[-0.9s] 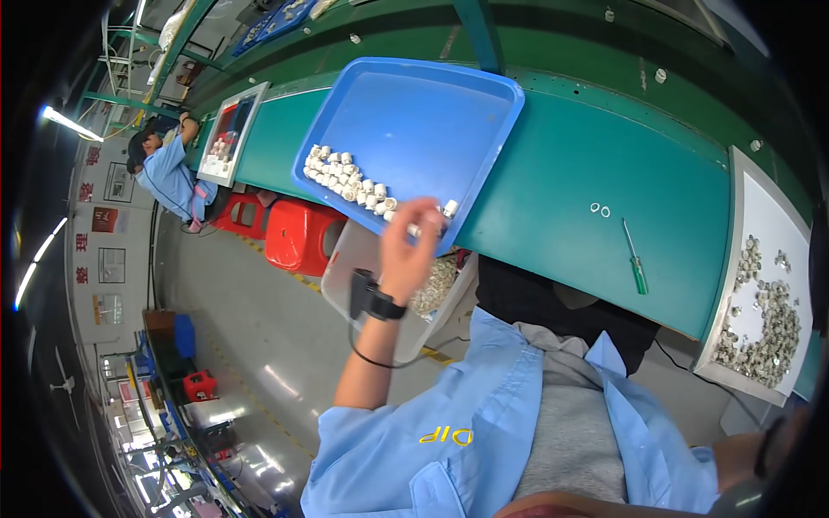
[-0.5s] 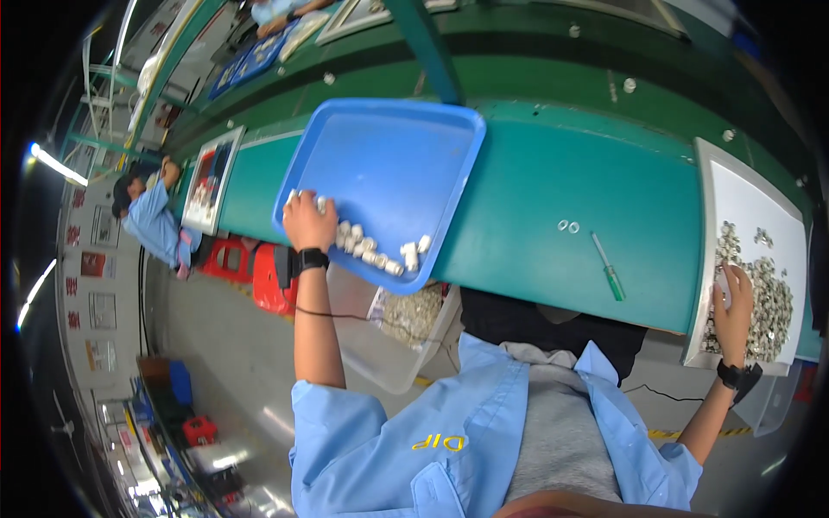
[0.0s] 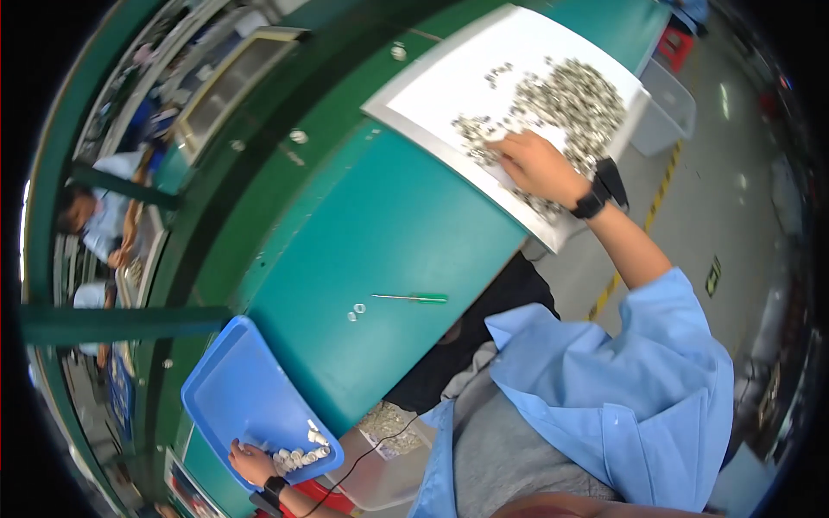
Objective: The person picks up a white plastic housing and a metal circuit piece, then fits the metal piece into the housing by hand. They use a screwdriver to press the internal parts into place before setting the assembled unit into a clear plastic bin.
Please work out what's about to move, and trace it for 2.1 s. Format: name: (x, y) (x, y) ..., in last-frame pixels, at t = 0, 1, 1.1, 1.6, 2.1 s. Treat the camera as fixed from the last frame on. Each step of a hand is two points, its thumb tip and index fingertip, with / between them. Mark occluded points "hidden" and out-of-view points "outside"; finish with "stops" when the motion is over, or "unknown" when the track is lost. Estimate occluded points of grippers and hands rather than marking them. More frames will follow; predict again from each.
white plastic housing: hidden (442, 320) (447, 330) (448, 344) (452, 343)
small metal circuit piece: hidden (464, 312) (468, 322) (474, 331) (473, 334)
left hand: (246, 443)/(239, 441) (460, 332)/(455, 303) (464, 330)/(457, 303) (476, 343)/(466, 324) (475, 345)/(469, 323)
right hand: (508, 162)/(496, 152) (468, 310)/(462, 296) (470, 323)/(467, 307) (493, 334)/(488, 316) (490, 324)/(492, 320)

